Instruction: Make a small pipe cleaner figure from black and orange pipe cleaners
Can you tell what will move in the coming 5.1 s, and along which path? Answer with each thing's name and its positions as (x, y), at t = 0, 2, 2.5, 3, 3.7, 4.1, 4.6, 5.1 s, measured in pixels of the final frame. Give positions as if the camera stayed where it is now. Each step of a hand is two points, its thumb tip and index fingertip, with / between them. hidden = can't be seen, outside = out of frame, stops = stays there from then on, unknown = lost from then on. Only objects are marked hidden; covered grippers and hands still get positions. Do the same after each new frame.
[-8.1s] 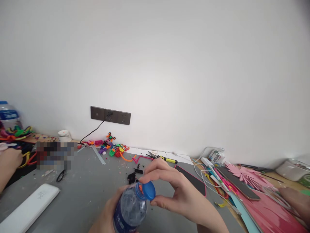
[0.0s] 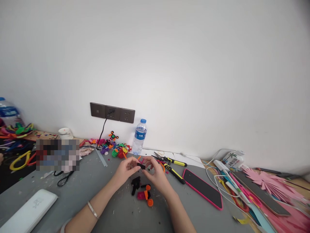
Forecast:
pink hot glue gun: (80, 156) (70, 161) hidden hidden (159, 166) (156, 167) stops
folded black pipe cleaner piece: (141, 166) hidden hidden hidden (137, 156) stops
right hand: (146, 170)/(143, 160) (66, 165)/(78, 154) unknown

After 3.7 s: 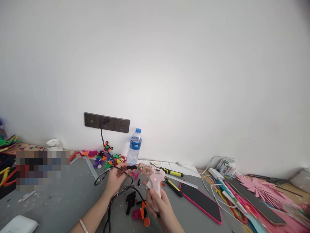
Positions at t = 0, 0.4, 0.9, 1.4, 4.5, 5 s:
pink hot glue gun: (155, 178) (152, 180) (151, 182) (152, 181) (66, 182) (66, 182)
folded black pipe cleaner piece: (132, 168) (131, 170) (130, 171) (131, 170) (137, 177) (135, 173)
left hand: (131, 170)/(129, 167) (131, 172)/(131, 169) (130, 173)/(131, 170) (130, 172)/(130, 170) (136, 178)/(135, 176) (133, 174)/(132, 172)
right hand: (152, 187)/(145, 187) (149, 186)/(142, 189) (148, 187)/(143, 192) (148, 186)/(145, 194) unknown

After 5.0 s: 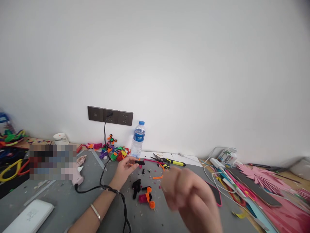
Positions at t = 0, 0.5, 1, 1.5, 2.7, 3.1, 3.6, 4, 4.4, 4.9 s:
short black pipe cleaner piece: hidden (137, 183) (152, 166) (153, 160) (143, 170) stops
right hand: (170, 182)/(165, 200) (137, 185)/(134, 185) (151, 166)/(150, 165) (153, 161)/(152, 160) (145, 168)/(146, 171) (144, 167)/(145, 171) (145, 168)/(145, 171) (145, 168)/(145, 170) (144, 168)/(144, 171) (144, 166)/(142, 166)

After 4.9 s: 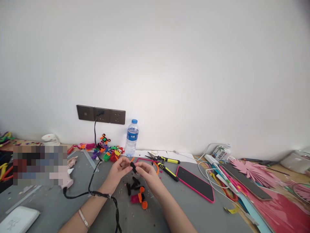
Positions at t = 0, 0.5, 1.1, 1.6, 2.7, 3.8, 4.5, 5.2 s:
pink hot glue gun: (63, 175) (63, 175) (63, 175) (63, 175) (63, 175) (127, 144) (150, 168) (148, 170)
folded black pipe cleaner piece: (133, 166) (135, 165) (135, 166) (135, 167) (129, 164) hidden (129, 160) (129, 162)
short black pipe cleaner piece: (135, 170) (136, 168) (136, 169) (136, 170) (132, 165) hidden (132, 160) hidden
left hand: (132, 165)/(129, 164) (133, 167)/(133, 162) (132, 167)/(133, 164) (132, 169)/(133, 165) (128, 165)/(127, 162) (123, 157)/(123, 153) (127, 162)/(128, 158) (128, 164)/(130, 161)
right hand: (136, 166)/(134, 167) (138, 168)/(138, 165) (140, 169)/(138, 165) (141, 170)/(138, 167) (71, 200)/(61, 194) (118, 155)/(119, 159) (149, 170)/(141, 175) (146, 173)/(141, 179)

